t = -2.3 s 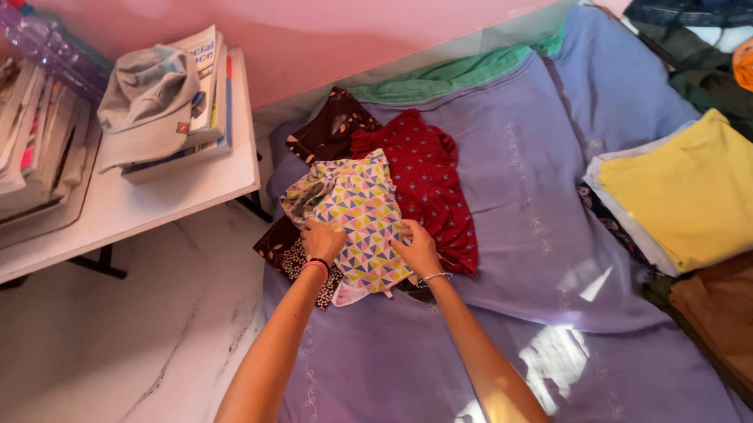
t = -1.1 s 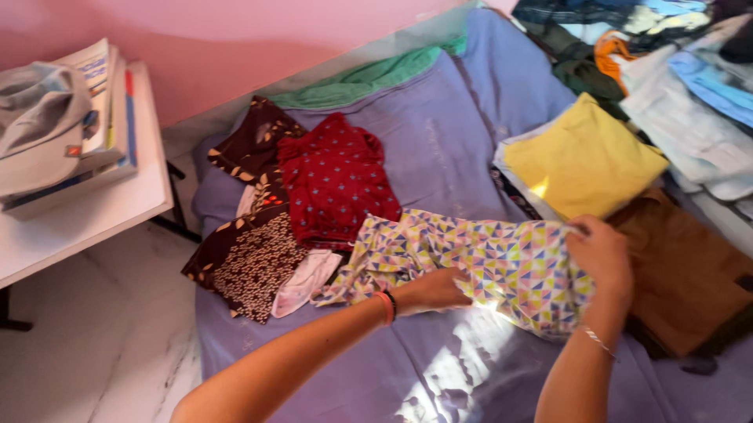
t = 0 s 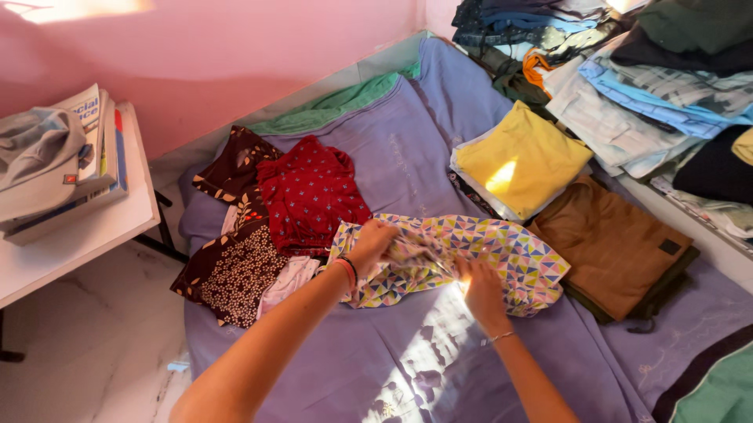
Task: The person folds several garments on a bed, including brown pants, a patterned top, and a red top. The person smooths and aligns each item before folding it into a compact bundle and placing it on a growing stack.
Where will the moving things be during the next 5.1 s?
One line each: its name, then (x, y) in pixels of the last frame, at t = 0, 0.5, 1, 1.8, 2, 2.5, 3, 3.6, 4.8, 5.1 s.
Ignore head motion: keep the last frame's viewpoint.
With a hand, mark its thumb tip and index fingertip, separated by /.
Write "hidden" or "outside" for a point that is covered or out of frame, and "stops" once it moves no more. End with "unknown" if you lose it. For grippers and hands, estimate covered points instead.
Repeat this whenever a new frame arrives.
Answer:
multicolored triangle-patterned garment: (447, 258) (437, 253) (396, 177) (463, 266) (460, 256) (443, 269) (443, 267) (449, 261) (461, 249) (469, 230)
left hand: (397, 230)/(395, 233) (433, 302)/(438, 290) (359, 238)/(361, 244) (473, 295)/(465, 282) (457, 292)/(469, 271) (452, 354)/(460, 343) (441, 351)/(473, 339) (461, 287)/(463, 286) (475, 215)/(474, 211) (468, 183)/(468, 183)
right hand: (467, 277)/(459, 260) (544, 218)/(528, 226) (488, 155)/(479, 154) (576, 274)/(567, 239) (563, 295)/(544, 288) (575, 336)/(548, 321) (576, 336)/(566, 334) (564, 295)/(552, 286) (574, 214)/(567, 206) (610, 195)/(604, 179)

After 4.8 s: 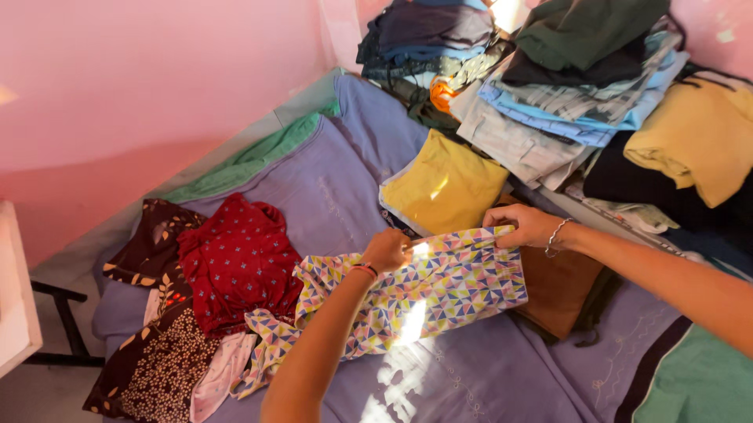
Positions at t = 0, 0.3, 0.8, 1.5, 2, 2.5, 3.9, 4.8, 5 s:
multicolored triangle-patterned garment: (400, 296) (402, 282) (409, 325) (399, 322) (403, 299) (402, 303) (403, 301) (395, 298) (386, 311)
left hand: (409, 254)/(407, 248) (392, 230)/(392, 229) (415, 299)/(426, 290) (441, 285)/(419, 269) (368, 278)/(376, 274) (422, 334)/(422, 329) (437, 276)/(450, 271) (372, 284)/(377, 279) (363, 297)/(369, 291)
right hand: (498, 247)/(491, 238) (525, 227)/(517, 211) (518, 234)/(518, 218) (501, 245)/(499, 239) (536, 234)/(533, 223) (556, 289)/(540, 283) (557, 287)/(543, 274) (541, 212)/(529, 204) (536, 229)/(520, 221)

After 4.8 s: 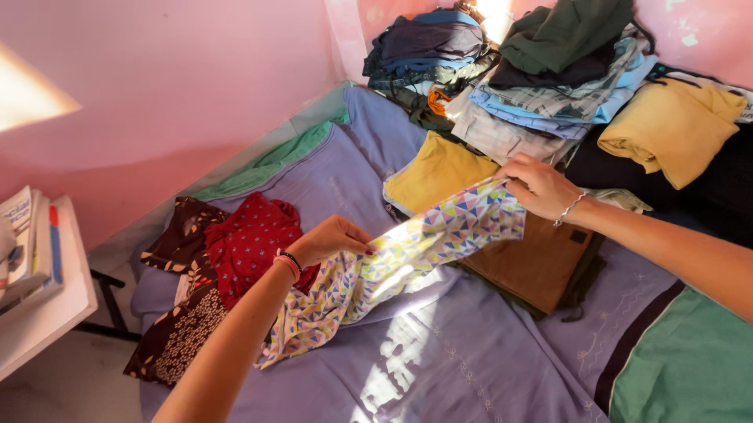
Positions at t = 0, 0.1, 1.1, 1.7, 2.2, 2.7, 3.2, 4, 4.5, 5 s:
multicolored triangle-patterned garment: (388, 264) (381, 275) (437, 302) (427, 280) (419, 289) (427, 295) (433, 298) (434, 298) (439, 293) (433, 289)
left hand: (369, 252)/(374, 249) (361, 261)/(367, 257) (414, 284)/(413, 284) (410, 246)/(398, 247) (408, 269)/(407, 260) (371, 325)/(364, 303) (394, 341)/(396, 332) (427, 288)/(425, 282) (376, 303)/(371, 293) (314, 264)/(299, 262)
right hand: (511, 191)/(502, 185) (508, 206)/(495, 201) (558, 237)/(553, 242) (499, 224)/(501, 211) (422, 252)/(422, 246) (450, 256)/(451, 250) (454, 270)/(442, 269) (454, 260)/(446, 260) (450, 242)/(442, 241) (452, 237)/(442, 236)

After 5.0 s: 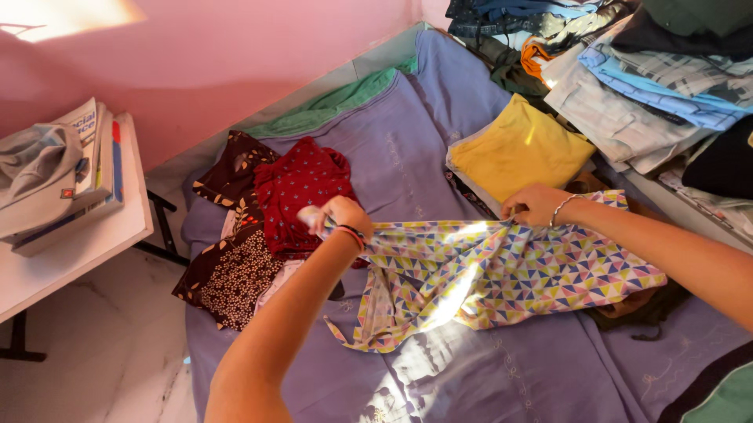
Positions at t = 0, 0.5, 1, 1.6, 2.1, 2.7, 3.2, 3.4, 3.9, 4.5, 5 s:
multicolored triangle-patterned garment: (488, 273) (488, 263) (486, 264) (481, 258) (483, 254) (509, 271) (495, 269) (498, 290) (481, 275) (488, 276) (498, 263)
left hand: (364, 226)/(350, 221) (462, 271)/(462, 262) (466, 305)/(451, 292) (397, 216)/(399, 210) (397, 209)/(394, 206) (405, 266)/(407, 265) (388, 256)/(380, 259) (378, 303)/(381, 309) (397, 239)/(389, 237) (405, 244)/(396, 244) (408, 243)/(404, 244)
right hand: (520, 220)/(508, 217) (509, 215)/(506, 210) (510, 215)/(508, 210) (500, 213)/(497, 207) (514, 205)/(512, 202) (570, 222)/(563, 225) (557, 221)/(552, 224) (559, 251)/(556, 255) (515, 204)/(509, 197) (444, 224)/(438, 221) (408, 235)/(400, 229)

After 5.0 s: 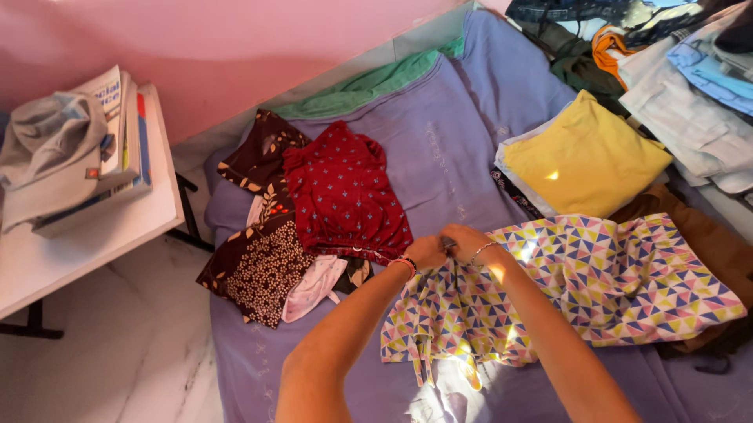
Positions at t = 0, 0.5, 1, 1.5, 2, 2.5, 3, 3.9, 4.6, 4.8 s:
multicolored triangle-patterned garment: (547, 288) (552, 293) (559, 301) (575, 307) (575, 317) (554, 293) (549, 290) (542, 291) (575, 300) (576, 297)
left hand: (444, 254)/(438, 253) (438, 285)/(424, 281) (432, 290)/(421, 283) (439, 261)/(432, 263) (426, 291)/(430, 298) (391, 214)/(385, 189) (416, 273)/(399, 273) (374, 255)/(373, 253) (505, 319)/(494, 271) (467, 290)/(461, 261)
right hand: (449, 249)/(440, 241) (458, 239)/(454, 237) (500, 239)/(495, 236) (543, 253)/(536, 247) (546, 276)/(545, 274) (491, 230)/(494, 210) (423, 287)/(433, 257) (393, 295)/(396, 265) (532, 258)/(513, 253) (503, 267)/(502, 253)

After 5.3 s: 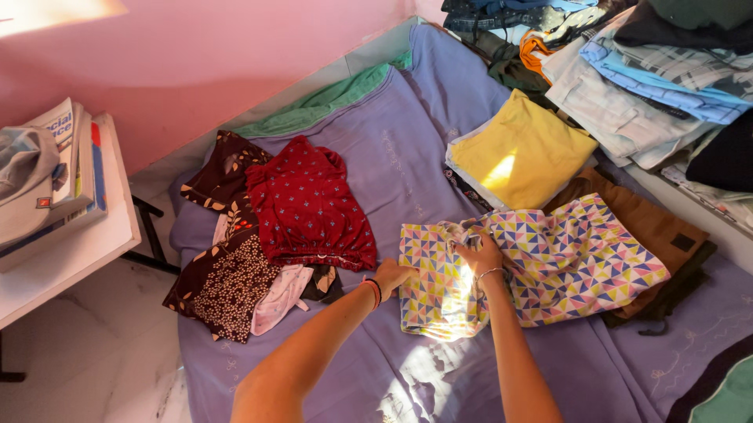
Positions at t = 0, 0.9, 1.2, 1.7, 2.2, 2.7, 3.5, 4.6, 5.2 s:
multicolored triangle-patterned garment: (524, 268) (458, 280) (455, 278) (455, 280) (460, 280) (460, 280) (460, 278) (499, 275) (492, 268)
left hand: (417, 274)/(410, 270) (335, 303)/(322, 296) (335, 302)/(332, 304) (335, 324)/(327, 334) (354, 305)/(333, 305) (357, 298)/(328, 297) (354, 293)/(334, 296) (452, 250)/(449, 230) (572, 295)/(545, 254)
right hand: (456, 245)/(473, 236) (383, 263)/(388, 255) (384, 264)/(386, 256) (383, 268)/(393, 256) (407, 253)/(409, 246) (391, 259)/(398, 254) (402, 263)/(415, 241) (483, 228)/(461, 234) (546, 229)/(547, 213)

